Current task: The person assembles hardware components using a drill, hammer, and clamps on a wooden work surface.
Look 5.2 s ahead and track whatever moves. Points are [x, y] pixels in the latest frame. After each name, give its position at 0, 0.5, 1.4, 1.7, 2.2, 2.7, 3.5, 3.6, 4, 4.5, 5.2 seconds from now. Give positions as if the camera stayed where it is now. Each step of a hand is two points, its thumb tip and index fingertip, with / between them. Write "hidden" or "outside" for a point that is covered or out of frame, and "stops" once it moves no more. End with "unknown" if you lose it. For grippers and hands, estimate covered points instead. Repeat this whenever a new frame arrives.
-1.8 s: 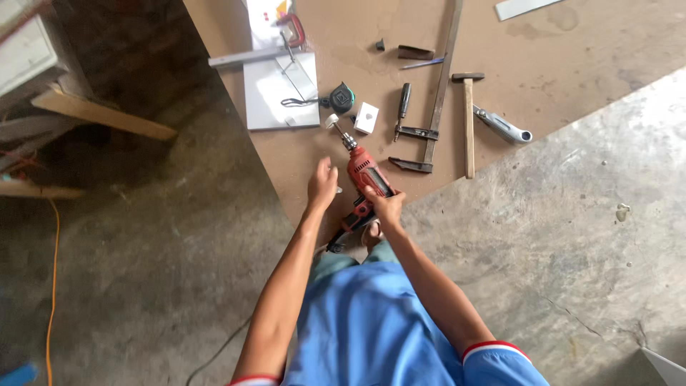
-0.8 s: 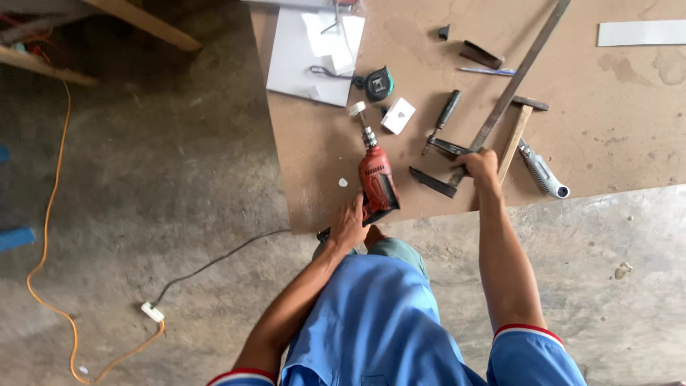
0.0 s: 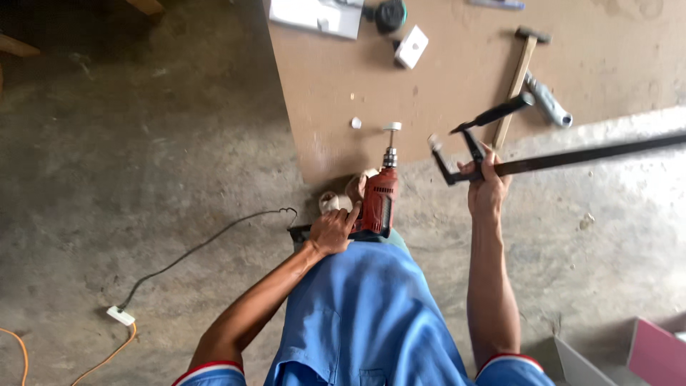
red electric drill: [378, 203] [324, 176] [330, 118] [304, 112] [319, 112] [327, 146] [321, 199] [318, 216] [359, 231] [386, 234] [395, 227]
long black bar clamp: [557, 160] [546, 215] [507, 223] [522, 212] [535, 177] [536, 190] [536, 161] [536, 157] [527, 148] [527, 176] [517, 159]
small rounded white plastic pad: [393, 127] [388, 140] [404, 116] [402, 96] [405, 115] [413, 142] [389, 145] stops
left hand: [345, 236]/[360, 204] [269, 179]/[303, 161] [292, 104]/[328, 88] [382, 119]/[381, 87] [408, 125]/[405, 111] [413, 151]/[414, 125] [373, 177]/[371, 169] [375, 182]/[371, 174] [395, 174]/[382, 173] [400, 179]/[387, 172] [411, 170]/[401, 176]
right hand: [490, 154]/[483, 144] [456, 203]/[456, 191] [418, 200]/[422, 190] [421, 191]/[427, 182] [428, 190]/[431, 179] [439, 188]/[440, 176] [432, 180]/[433, 168] [429, 179]/[428, 166] [418, 177]/[417, 164] [415, 175]/[414, 161] [415, 170]/[414, 158]

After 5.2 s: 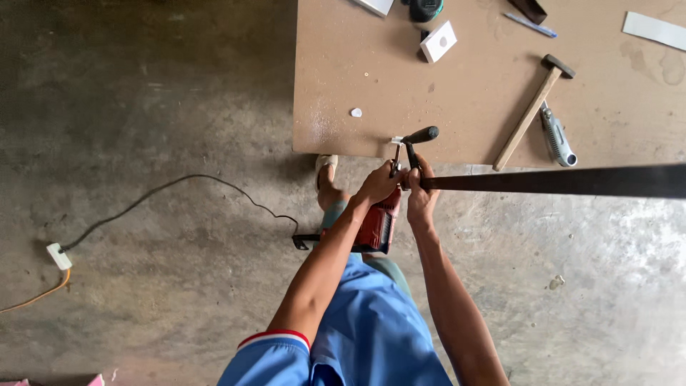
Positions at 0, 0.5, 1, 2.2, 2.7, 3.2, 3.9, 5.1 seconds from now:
red electric drill: [377, 225] [383, 220] [391, 218] [395, 220] [379, 213] [376, 209] [394, 217] [338, 257]
long black bar clamp: [520, 182] [521, 186] [510, 188] [522, 178] [522, 152] [518, 165] [529, 147] [527, 72]
small rounded white plastic pad: [398, 140] [397, 141] [401, 137] [397, 140] [398, 142] [401, 143] [403, 144] [335, 195]
left hand: [409, 168]/[397, 174] [412, 166]/[399, 173] [411, 165]/[410, 171] [411, 166]/[404, 168] [401, 171]/[400, 173] [407, 171]/[400, 164] [420, 171]/[413, 164] [355, 201]/[353, 232]
right hand: [414, 168]/[416, 155] [415, 167]/[415, 156] [408, 166]/[412, 153] [418, 168]/[414, 165] [427, 161]/[418, 164] [428, 159]/[422, 157] [424, 161]/[419, 159] [458, 130]/[451, 137]

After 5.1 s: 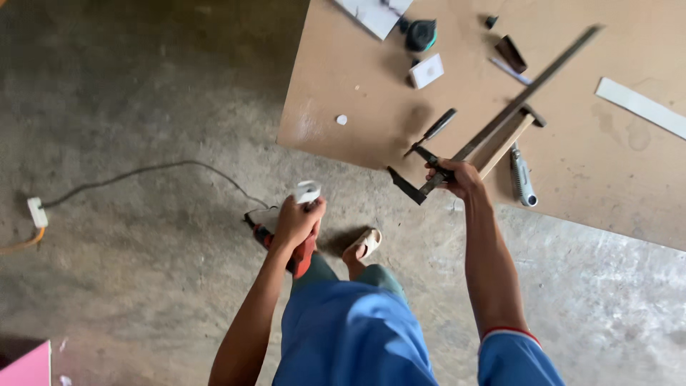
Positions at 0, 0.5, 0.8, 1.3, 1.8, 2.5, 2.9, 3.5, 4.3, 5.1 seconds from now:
red electric drill: [302, 252] [323, 238] [389, 211] [456, 117] [470, 74] [537, 20] [486, 44] [467, 25] [447, 13] [445, 25]
long black bar clamp: [504, 116] [489, 95] [502, 94] stops
wooden-handled hammer: [507, 145] [507, 145] [507, 145] [507, 145] [507, 145] [507, 145] [499, 152] [542, 54] [496, 41] [494, 58]
small rounded white plastic pad: [308, 192] [291, 162] [371, 110] outside outside outside outside outside hidden outside
left hand: [327, 201]/[319, 230] [330, 179]/[329, 182] [416, 137]/[401, 149] [445, 10]/[451, 37] outside/[484, 15] [498, 90]/[503, 38] [466, 100]/[456, 72] [441, 87]/[441, 53] [420, 79]/[418, 25] [418, 92]/[417, 56]
right hand: [436, 157]/[430, 162] [432, 146]/[450, 136] [356, 238]/[373, 196] [481, 174]/[445, 142] [446, 127]/[455, 83] [457, 120]/[553, 38] [471, 172]/[497, 171] [510, 103]/[514, 93] [492, 84]/[487, 100] [486, 98]/[484, 116]

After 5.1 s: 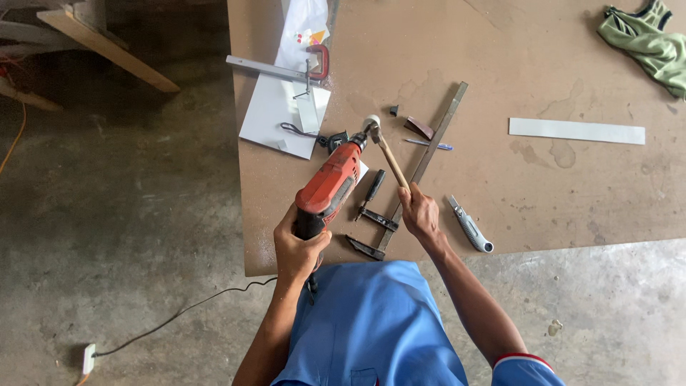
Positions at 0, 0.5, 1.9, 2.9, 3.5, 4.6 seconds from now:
red electric drill: [329, 183] [326, 182] [274, 180] [303, 189] [313, 163] [313, 163]
wooden-handled hammer: [392, 164] [388, 161] [336, 134] [502, 162] [490, 151] [490, 151]
small rounded white plastic pad: [372, 123] [367, 118] hidden [196, 197] stops
left hand: [329, 232]/[319, 204] [325, 232]/[315, 202] [291, 231]/[263, 203] [291, 211]/[292, 194] [225, 211]/[240, 193] [159, 224]/[153, 203]
right hand: [401, 190]/[408, 201] [394, 185]/[401, 197] [351, 164]/[360, 176] [495, 172]/[490, 175] [354, 221]/[354, 202] [270, 206]/[282, 183]

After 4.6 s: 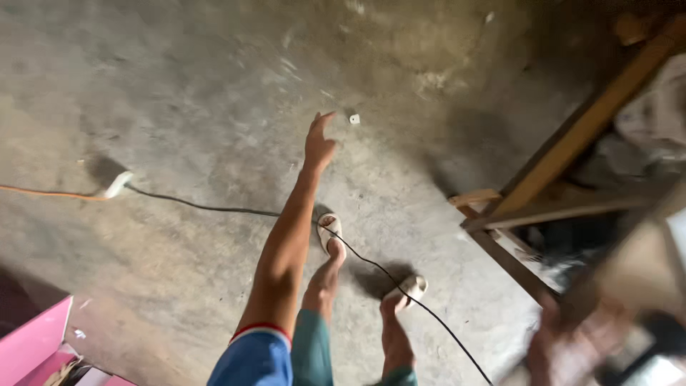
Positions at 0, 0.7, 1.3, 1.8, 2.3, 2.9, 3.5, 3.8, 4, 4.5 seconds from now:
small rounded white plastic pad: [354, 118] [349, 127] [339, 218] [473, 285] outside outside outside outside outside outside
left hand: [326, 147]/[336, 115] [349, 138]/[356, 123] [342, 220]/[338, 218] [469, 295]/[470, 282] outside outside outside outside outside outside

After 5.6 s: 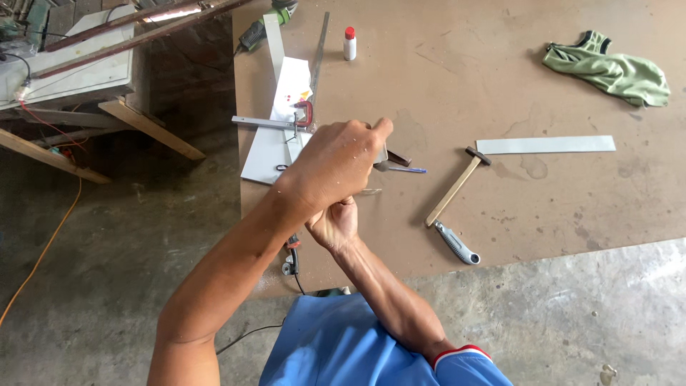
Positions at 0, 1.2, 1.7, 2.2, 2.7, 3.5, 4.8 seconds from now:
long black bar clamp: [377, 161] [364, 89] [333, 118] [336, 119] [342, 102] [329, 104] [366, 118]
small rounded white plastic pad: hidden [423, 102] [401, 101] [406, 109] [397, 106] [385, 107] [390, 113]
left hand: [360, 159]/[374, 143] [402, 134]/[420, 120] [395, 108]/[400, 85] [405, 118]/[419, 115] [401, 115]/[418, 135] [386, 118]/[403, 135] [371, 131]/[363, 129]
right hand: [348, 195]/[332, 187] [422, 108]/[421, 93] [398, 112]/[396, 87] [402, 113]/[396, 96] [387, 111]/[389, 91] [380, 116]/[384, 85] [388, 132]/[380, 115]

